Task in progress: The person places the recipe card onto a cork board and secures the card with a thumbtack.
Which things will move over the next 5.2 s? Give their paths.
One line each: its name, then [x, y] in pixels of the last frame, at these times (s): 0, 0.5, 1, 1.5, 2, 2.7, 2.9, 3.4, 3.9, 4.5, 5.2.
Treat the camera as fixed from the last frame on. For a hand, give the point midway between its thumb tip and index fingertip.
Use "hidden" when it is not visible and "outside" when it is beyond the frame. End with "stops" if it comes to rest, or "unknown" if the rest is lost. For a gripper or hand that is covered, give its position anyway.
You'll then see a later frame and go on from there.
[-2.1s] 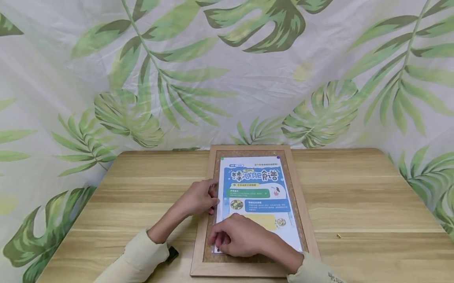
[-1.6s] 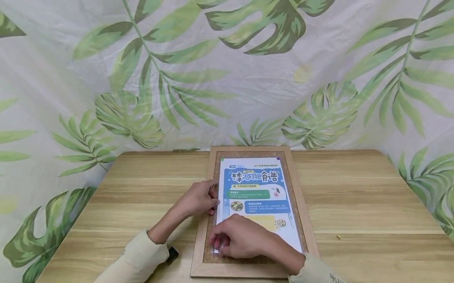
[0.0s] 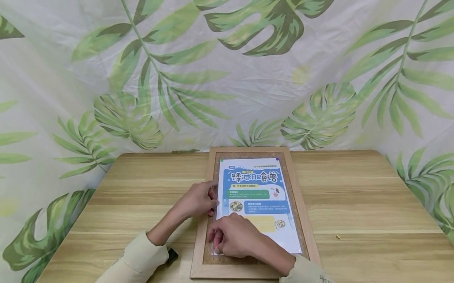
small gold thumbtack: [338, 237] [338, 237] [338, 237] [338, 237] [338, 237] [338, 237] [338, 237] [338, 237] [336, 240] [323, 235] [299, 249]
right hand: [207, 246] [207, 245] [206, 245] [226, 245] [257, 238] [302, 225] [311, 226] [325, 232] [320, 235] [309, 231] [286, 245]

